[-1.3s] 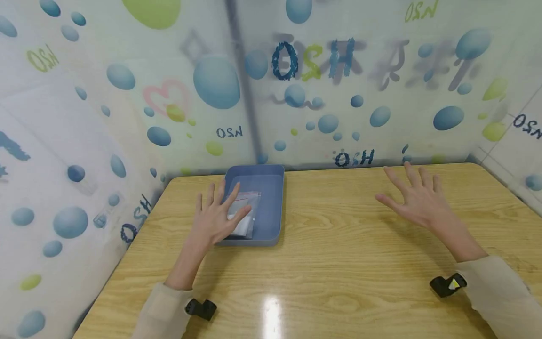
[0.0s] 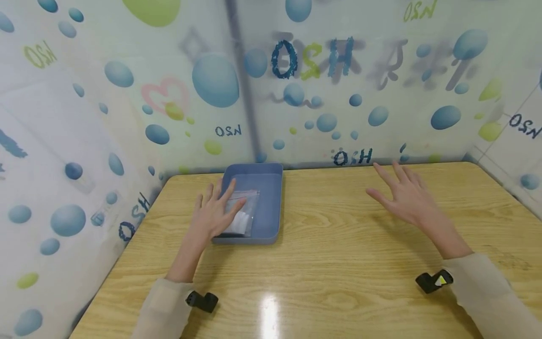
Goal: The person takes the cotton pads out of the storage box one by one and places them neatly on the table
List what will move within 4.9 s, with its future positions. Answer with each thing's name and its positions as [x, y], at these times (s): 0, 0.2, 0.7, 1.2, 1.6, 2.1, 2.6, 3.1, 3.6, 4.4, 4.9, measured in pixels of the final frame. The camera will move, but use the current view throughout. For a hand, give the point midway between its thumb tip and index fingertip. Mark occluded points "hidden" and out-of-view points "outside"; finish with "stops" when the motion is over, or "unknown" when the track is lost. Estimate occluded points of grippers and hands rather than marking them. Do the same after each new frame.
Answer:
left hand: [234, 190] [233, 188] [226, 184] [218, 185] [214, 189] [212, 194] [209, 198] [210, 199] [210, 199] [215, 199] [215, 199]
right hand: [367, 177] [364, 177] [351, 177] [340, 175] [329, 175] [315, 177] [300, 179] [281, 182] [265, 189] [247, 201] [244, 204]

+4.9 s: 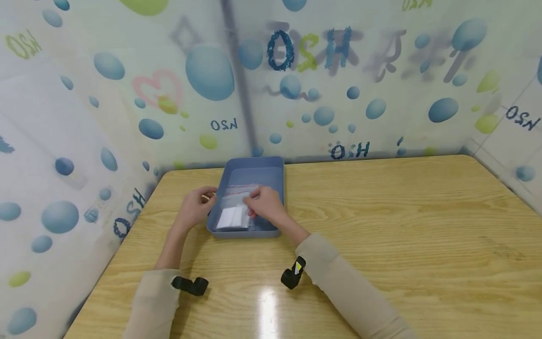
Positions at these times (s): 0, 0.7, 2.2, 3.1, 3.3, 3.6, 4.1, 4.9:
clear zip bag with white cotton pad: [235, 208] [234, 208] [234, 199] [251, 184] [256, 182] [264, 177] [281, 167] [301, 173]
right hand: [241, 199] [237, 206] [243, 191] [261, 178] [265, 175] [273, 170] [291, 164] [308, 168]

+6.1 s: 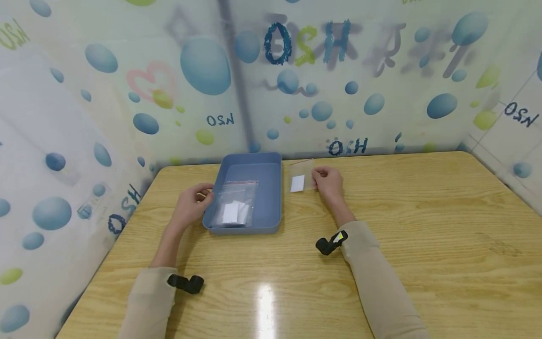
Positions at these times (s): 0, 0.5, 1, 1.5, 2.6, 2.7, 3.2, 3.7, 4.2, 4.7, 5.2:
right hand: [309, 171] [314, 171] [318, 169] [310, 163] [286, 164] [283, 165] [268, 170] [256, 179] [247, 186] [241, 191] [238, 195]

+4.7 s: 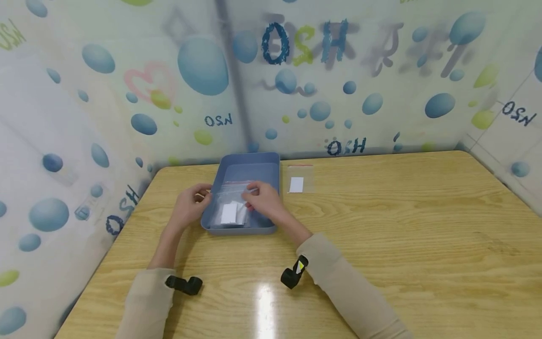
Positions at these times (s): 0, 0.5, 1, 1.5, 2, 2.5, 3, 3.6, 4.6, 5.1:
clear zip bag with white cotton pad: [231, 204] [231, 204] [228, 205] [228, 204] [227, 203] [227, 202] [230, 199] [242, 187] [261, 169] [274, 164]
right hand: [239, 191] [236, 196] [232, 199] [231, 201] [230, 199] [231, 195] [236, 190] [246, 180] [267, 161] [281, 155]

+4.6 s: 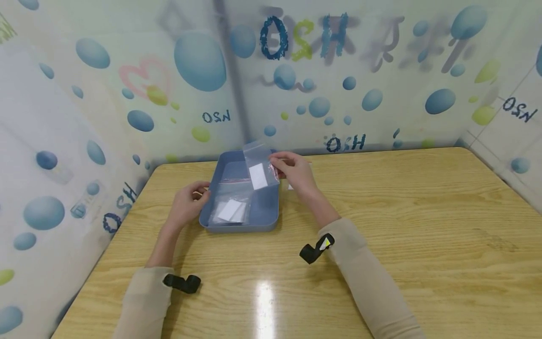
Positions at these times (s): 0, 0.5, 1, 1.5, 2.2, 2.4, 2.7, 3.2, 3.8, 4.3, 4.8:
clear zip bag with white cotton pad: [260, 166] [272, 161] [291, 156] [306, 157] [319, 162] [322, 163] [326, 165] [328, 169] [326, 173] [326, 174] [325, 177]
right hand: [266, 158] [280, 152] [298, 148] [314, 149] [326, 152] [328, 153] [331, 156] [334, 160] [334, 166] stops

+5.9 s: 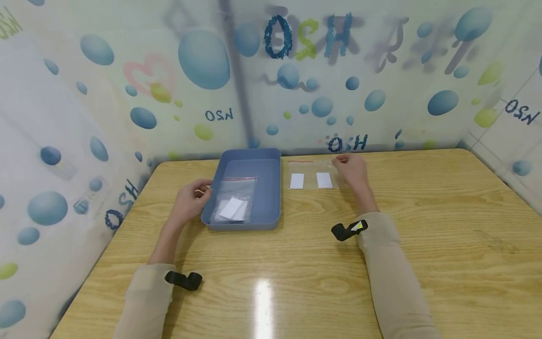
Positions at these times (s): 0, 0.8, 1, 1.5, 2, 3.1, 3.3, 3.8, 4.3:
right hand: [331, 160] [311, 154] [306, 152] [291, 152] [274, 159] [248, 183] [247, 185] [247, 187] [246, 190]

